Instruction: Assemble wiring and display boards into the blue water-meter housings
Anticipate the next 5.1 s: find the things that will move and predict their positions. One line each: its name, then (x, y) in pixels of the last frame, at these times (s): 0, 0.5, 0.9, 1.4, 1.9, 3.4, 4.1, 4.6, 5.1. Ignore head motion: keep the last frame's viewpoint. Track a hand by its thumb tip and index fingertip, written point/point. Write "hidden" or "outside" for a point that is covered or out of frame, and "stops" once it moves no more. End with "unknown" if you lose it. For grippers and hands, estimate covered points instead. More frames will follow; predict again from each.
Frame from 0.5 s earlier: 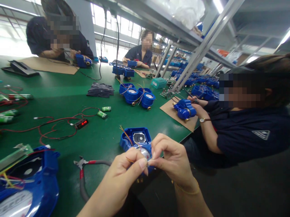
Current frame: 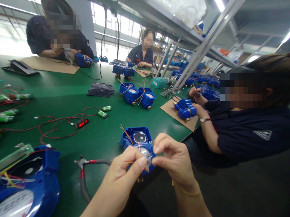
left hand: (146, 156)/(145, 174) (148, 156)/(148, 174) (145, 155)/(144, 174) (147, 156)/(146, 175) (146, 156)/(143, 175) (147, 149)/(148, 166) (150, 149)/(154, 160) (152, 148)/(154, 160) (150, 150)/(153, 165)
right hand: (150, 161)/(156, 155) (149, 162)/(154, 161) (161, 151)/(165, 153) (150, 159)/(155, 160) (150, 156)/(150, 147) (153, 176)/(142, 139) (177, 128)/(173, 137) (134, 176)/(136, 164) (153, 143)/(154, 147)

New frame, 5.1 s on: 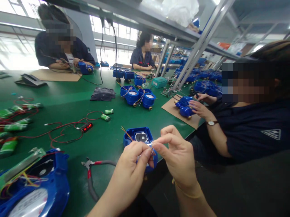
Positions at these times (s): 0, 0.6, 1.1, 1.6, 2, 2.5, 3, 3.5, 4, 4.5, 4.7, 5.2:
blue water meter with loose wires: (140, 146) (140, 146) (140, 146) (140, 146) (140, 146) (140, 146) (140, 146) (140, 146) (135, 130) (132, 119) stops
left hand: (150, 148)/(153, 163) (148, 146)/(150, 160) (148, 146)/(149, 161) (148, 147)/(152, 158) (147, 145)/(150, 158) (146, 146)/(148, 159) (145, 146)/(148, 161) (141, 145)/(144, 158) unknown
right hand: (152, 142)/(153, 145) (153, 142)/(149, 136) (167, 127)/(166, 128) (153, 142)/(148, 144) (154, 141)/(150, 144) (158, 137)/(153, 139) (153, 143)/(148, 140) (179, 127)/(173, 129) unknown

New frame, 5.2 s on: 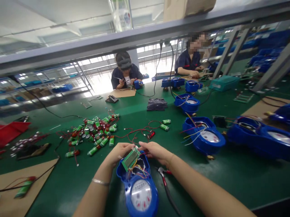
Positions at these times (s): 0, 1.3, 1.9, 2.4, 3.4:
blue water meter with display board: (138, 184) (138, 184) (137, 185) (123, 197) (83, 194)
left hand: (137, 146)/(136, 150) (114, 145)/(121, 144) (127, 174)/(132, 172) outside/(111, 189) outside/(74, 196)
right hand: (137, 142)/(137, 153) (141, 141)/(137, 140) (134, 160)/(137, 162) (145, 211)/(130, 185) (95, 167)/(102, 168)

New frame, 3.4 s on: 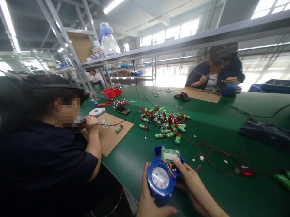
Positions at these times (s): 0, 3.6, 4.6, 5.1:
blue water meter with display board: (163, 172) (130, 135) stops
left hand: (172, 208)/(146, 162) outside/(195, 205) (201, 194)/(192, 185) (209, 203)/(208, 199)
right hand: (172, 158)/(170, 160) outside outside/(241, 207) outside/(235, 202)

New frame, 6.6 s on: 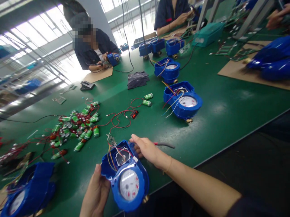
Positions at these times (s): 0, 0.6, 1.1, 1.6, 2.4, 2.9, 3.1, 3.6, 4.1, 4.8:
blue water meter with display board: (126, 175) (126, 178) (125, 177) (126, 176) (130, 173) (131, 175) stops
green LCD circuit board: (111, 141) (111, 141) (111, 141) (111, 141) (105, 142) (107, 153) (109, 155) (110, 156) (112, 157) (108, 157)
left hand: (103, 160)/(111, 158) (102, 162)/(109, 156) (104, 178)/(110, 159) (116, 175)/(115, 161) (113, 178)/(115, 159) (95, 170)/(87, 150) (102, 168)/(97, 146) (111, 171)/(98, 146) (113, 171)/(99, 147) (101, 160)/(98, 152)
right hand: (132, 134)/(130, 150) (123, 147)/(124, 146) (131, 152)/(135, 136) (131, 171)/(135, 144) (103, 141)/(101, 134) (104, 154)/(104, 141) (107, 155)/(105, 142) (108, 155)/(106, 142) (109, 157)/(108, 141) (121, 156)/(116, 142)

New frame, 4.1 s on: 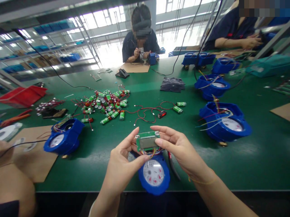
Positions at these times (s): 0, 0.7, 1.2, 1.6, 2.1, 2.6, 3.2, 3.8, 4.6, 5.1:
green LCD circuit board: (148, 142) (144, 141) (140, 138) (140, 139) (147, 143) (147, 145) (146, 142) stops
left hand: (149, 154)/(136, 128) (143, 140)/(136, 132) (140, 136)/(132, 132) (139, 137)/(133, 134) (147, 142)/(142, 138) (148, 143)/(144, 143) (132, 120)/(131, 122) (145, 121)/(144, 124) (148, 121)/(146, 125) (143, 118)/(146, 122)
right hand: (154, 140)/(150, 127) (162, 145)/(156, 131) (161, 152)/(159, 148) (182, 144)/(181, 141) (177, 131)/(178, 124) (149, 122)/(147, 120) (143, 126)/(145, 128) (143, 129)/(148, 133) (143, 128)/(149, 132) (146, 122)/(148, 129)

